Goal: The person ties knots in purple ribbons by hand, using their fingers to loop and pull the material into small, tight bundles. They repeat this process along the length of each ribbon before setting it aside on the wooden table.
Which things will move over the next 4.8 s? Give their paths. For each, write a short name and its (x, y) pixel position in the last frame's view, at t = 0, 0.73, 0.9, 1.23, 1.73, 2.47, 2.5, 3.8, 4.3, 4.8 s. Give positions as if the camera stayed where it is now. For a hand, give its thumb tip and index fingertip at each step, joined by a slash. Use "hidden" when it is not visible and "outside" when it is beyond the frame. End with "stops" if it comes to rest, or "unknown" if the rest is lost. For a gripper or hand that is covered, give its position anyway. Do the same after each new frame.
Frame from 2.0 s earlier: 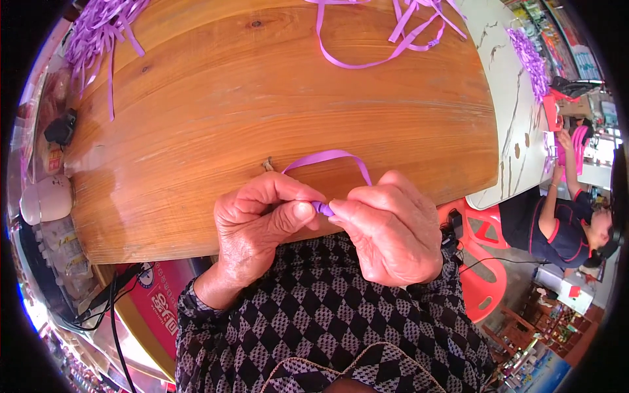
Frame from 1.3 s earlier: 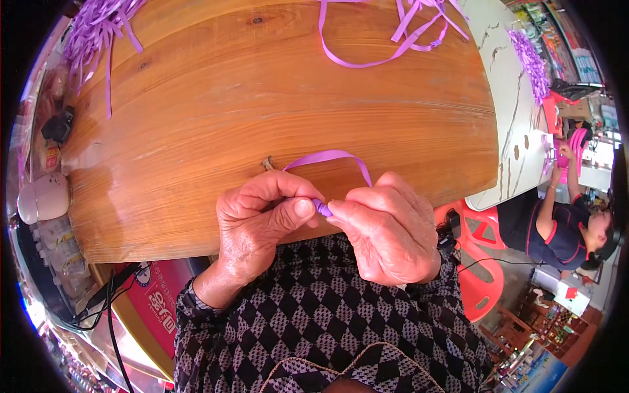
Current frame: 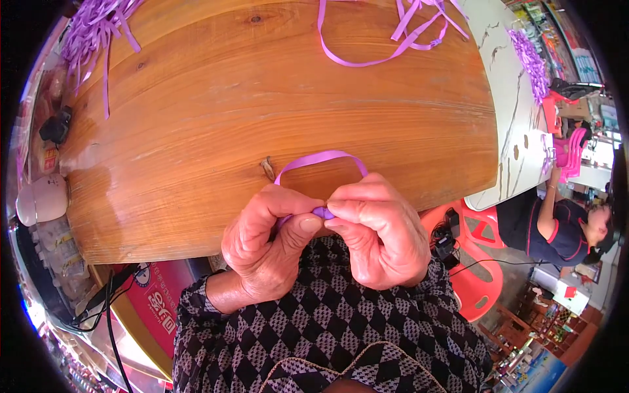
purple ribbon with clasp: (324, 155) (328, 156) (326, 156) (325, 159) (316, 160) (315, 161) (314, 160) (518, 66) stops
purple ribbon with clasp: (434, 42) (434, 42) (434, 42) (434, 42) (434, 42) (434, 42) (434, 42) (436, 43) (348, 176) (303, 187)
left hand: (314, 218)/(308, 209) (315, 211)/(309, 204) (310, 210)/(304, 200) (312, 220)/(310, 199) (314, 219)/(306, 204) (308, 220)/(307, 206) (310, 218)/(307, 203) (309, 212)/(304, 191) (337, 173)/(344, 173) (248, 129)/(273, 128)
right hand: (326, 217)/(340, 206) (319, 209)/(330, 201) (319, 211)/(326, 200) (326, 219)/(333, 203) (322, 225)/(337, 210) (316, 223)/(326, 212) (316, 221)/(327, 210) (438, 50)/(436, 34) (359, 181)/(361, 167) (315, 222)/(306, 194)

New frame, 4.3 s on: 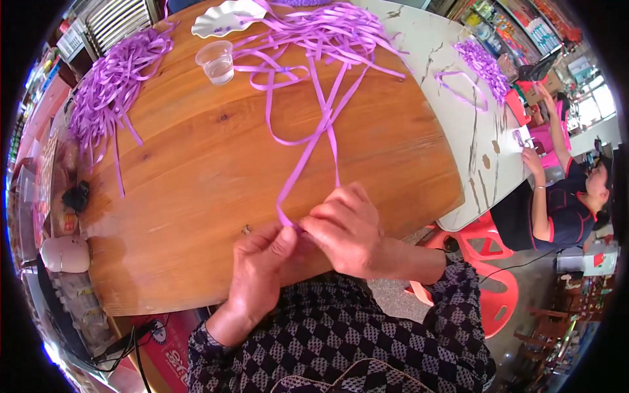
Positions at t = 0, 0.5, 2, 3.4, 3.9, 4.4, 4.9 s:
purple ribbon with clasp: (298, 230) (269, 243) (251, 281) (262, 285) (265, 291) (276, 296) (273, 294)
left hand: (293, 229)/(303, 229) (224, 208)/(240, 205) (231, 217)/(239, 199) (274, 258)/(277, 251) (261, 246)/(271, 244) (262, 236)/(272, 247) (266, 240)/(277, 243)
right hand: (315, 233)/(309, 221) (289, 269)/(274, 248) (271, 271)/(265, 256) (281, 254)/(264, 237) (283, 245)/(283, 240) (285, 252)/(284, 238) (292, 244)/(292, 242)

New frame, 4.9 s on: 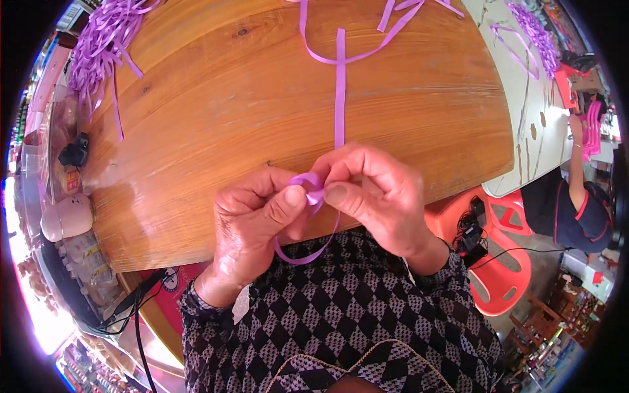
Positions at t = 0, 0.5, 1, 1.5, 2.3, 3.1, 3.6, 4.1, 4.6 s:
purple ribbon with clasp: (300, 261) (282, 247) (229, 168) (291, 238) (298, 246) (305, 205) (306, 258) (310, 259) (316, 256)
left hand: (294, 185)/(307, 188) (266, 189)/(273, 164) (308, 219)/(303, 168) (325, 202)/(323, 194) (326, 197)/(326, 192) (311, 221)/(302, 208) (331, 214)/(332, 195) (325, 197)/(324, 192) (323, 208)/(327, 204)
right hand: (328, 191)/(327, 187) (358, 188)/(362, 182) (346, 206)/(352, 200) (350, 192)/(355, 188) (329, 230)/(316, 172) (343, 211)/(350, 194) (342, 209)/(344, 193) (329, 224)/(332, 184) (331, 217)/(341, 195)

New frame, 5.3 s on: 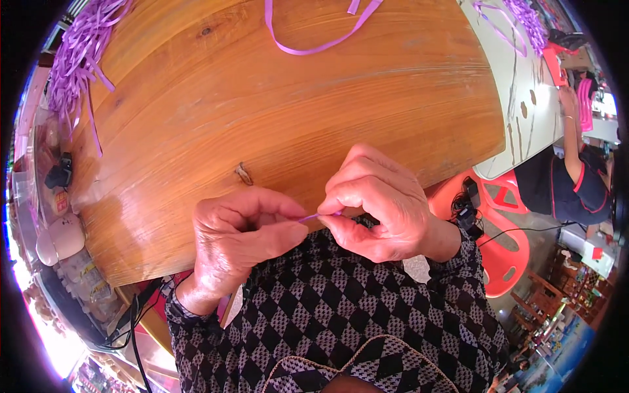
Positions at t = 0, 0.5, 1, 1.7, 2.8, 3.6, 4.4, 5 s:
purple ribbon with clasp: (310, 217) (312, 223) (318, 234) (281, 217) (180, 163) (234, 93) (233, 103) (242, 101)
left hand: (293, 224)/(292, 215) (301, 232)/(295, 224) (302, 233)/(298, 226) (266, 226)/(258, 218) (59, 123)/(65, 115) (276, 199)/(273, 202) (249, 203)/(261, 185) (287, 225)/(282, 207)
right hand: (327, 209)/(332, 204) (331, 226)/(334, 214) (325, 243)/(339, 234) (309, 223)/(304, 203) (407, 210)/(403, 202) (381, 168)/(381, 162) (314, 191)/(319, 184) (284, 211)/(296, 197)

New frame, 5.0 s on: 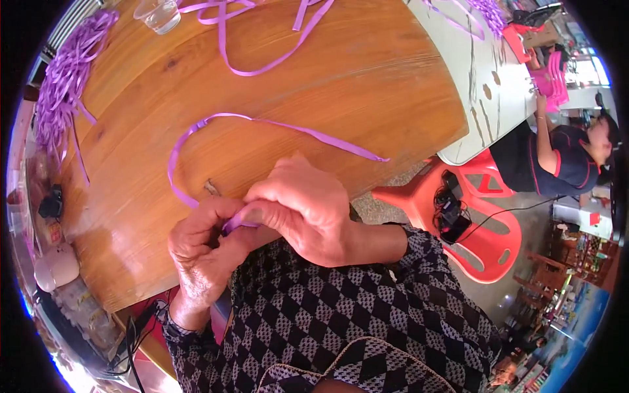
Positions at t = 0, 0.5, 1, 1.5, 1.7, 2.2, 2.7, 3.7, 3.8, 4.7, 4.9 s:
left hand: (254, 231)/(246, 215) (243, 220)/(224, 204) (232, 235)/(236, 225) (230, 213)/(237, 205) (238, 217)/(243, 204) (176, 221)/(175, 206) (247, 225)/(244, 203) (254, 214)/(259, 206) (254, 215)/(260, 207) (257, 253)/(247, 235) (255, 223)/(247, 197)
right hand: (246, 217)/(255, 203) (244, 209)/(245, 216) (252, 230)/(247, 217) (260, 231)/(259, 205) (261, 217)/(265, 201) (277, 212)/(282, 207) (269, 209)/(269, 204) (265, 231)/(255, 196) (265, 234)/(254, 199) (276, 230)/(270, 205) (269, 224)/(266, 197)

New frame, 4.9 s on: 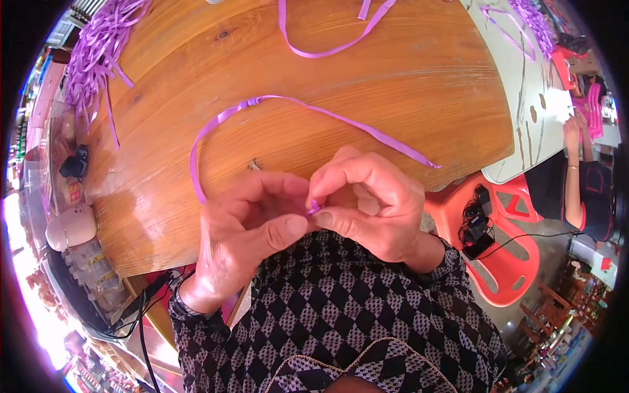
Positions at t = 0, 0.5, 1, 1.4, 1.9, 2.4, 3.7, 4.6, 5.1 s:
purple ribbon with clasp: (252, 101) (249, 102) (250, 101) (251, 101) (250, 102) (250, 102) (251, 102) (247, 100) (245, 87)
left hand: (303, 214)/(296, 185) (297, 205)/(300, 200) (297, 209)/(295, 199) (300, 204)/(303, 198) (297, 218)/(299, 208) (299, 209)/(300, 202) (304, 231)/(303, 230) (297, 240)/(295, 227) (210, 128)/(206, 90)
right hand: (316, 216)/(318, 188) (310, 222)/(303, 189) (314, 214)/(317, 186) (308, 215)/(309, 192) (319, 214)/(322, 207) (308, 227)/(310, 195) (323, 246)/(333, 236) (322, 229)/(329, 226) (264, 85)/(265, 72)

